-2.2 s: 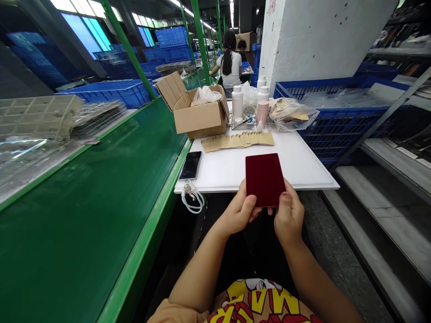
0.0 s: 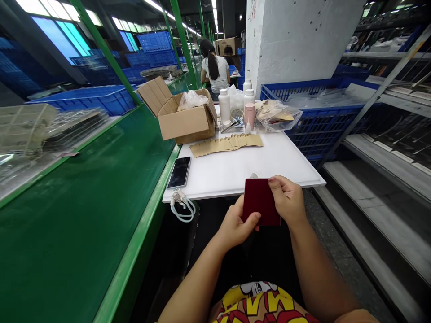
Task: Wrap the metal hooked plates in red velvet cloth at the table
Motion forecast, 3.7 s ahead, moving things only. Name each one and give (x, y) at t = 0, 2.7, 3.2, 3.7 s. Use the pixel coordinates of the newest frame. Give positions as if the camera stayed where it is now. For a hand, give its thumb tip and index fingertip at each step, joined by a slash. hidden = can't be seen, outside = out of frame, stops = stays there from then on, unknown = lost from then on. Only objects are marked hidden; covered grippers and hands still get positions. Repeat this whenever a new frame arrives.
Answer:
left hand: (261, 213)/(259, 200) (250, 171)/(246, 165) (248, 181)/(250, 171) (256, 147)/(255, 150)

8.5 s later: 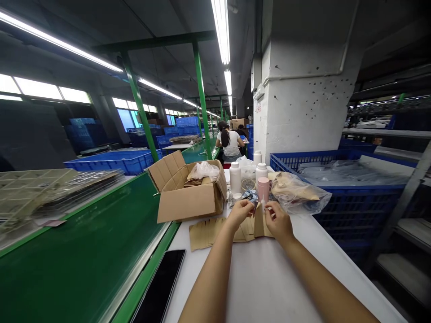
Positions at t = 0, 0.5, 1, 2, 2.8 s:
red velvet cloth piece: (257, 208) (256, 205) (250, 195) (243, 198) (242, 200)
tan backing paper: (261, 223) (266, 210) (294, 196) (317, 194) (314, 198)
left hand: (256, 204)/(254, 209) (254, 201)/(250, 205) (239, 194)/(236, 197) stops
right hand: (267, 209)/(264, 208) (264, 205)/(268, 212) (303, 197)/(308, 201) (317, 206)/(318, 201) (315, 208)/(315, 204)

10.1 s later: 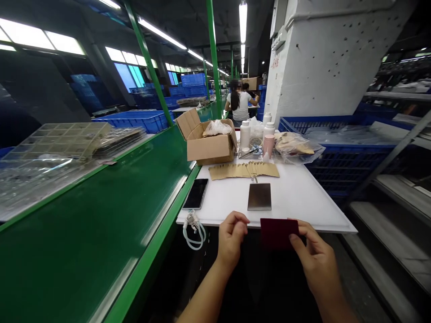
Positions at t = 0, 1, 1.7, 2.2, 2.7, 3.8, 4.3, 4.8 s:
red velvet cloth piece: (279, 234) (260, 200) stops
left hand: (242, 220)/(248, 224) (252, 192)/(251, 200) (252, 191)/(252, 198) (252, 191)/(251, 199) (252, 190)/(251, 199) (252, 187)/(248, 200) (253, 184)/(248, 199) (254, 184)/(246, 197)
right hand: (290, 236)/(289, 233) (271, 197)/(268, 201) (270, 195)/(267, 200) stops

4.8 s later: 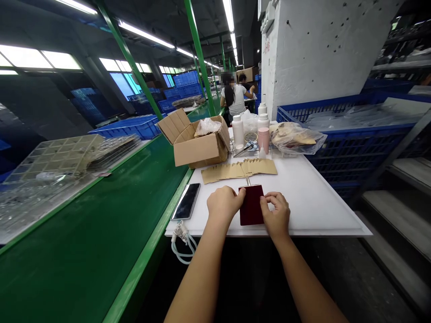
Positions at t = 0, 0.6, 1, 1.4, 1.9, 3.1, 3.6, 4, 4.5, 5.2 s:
left hand: (244, 189)/(236, 205) (260, 189)/(261, 187) (257, 185)/(259, 186) (263, 186)/(258, 189) (244, 192)/(246, 186) (245, 191)/(248, 189) (242, 203)/(242, 186) (240, 216)/(245, 205) (249, 205)/(249, 201) (248, 209)/(250, 205)
right hand: (263, 197)/(262, 205) (264, 197)/(263, 205) (264, 197)/(263, 205) (264, 198)/(263, 204) (262, 200)/(264, 205) (261, 197)/(267, 206) (261, 199)/(270, 197) (256, 202)/(262, 202) (260, 209)/(263, 204) (267, 219)/(266, 198)

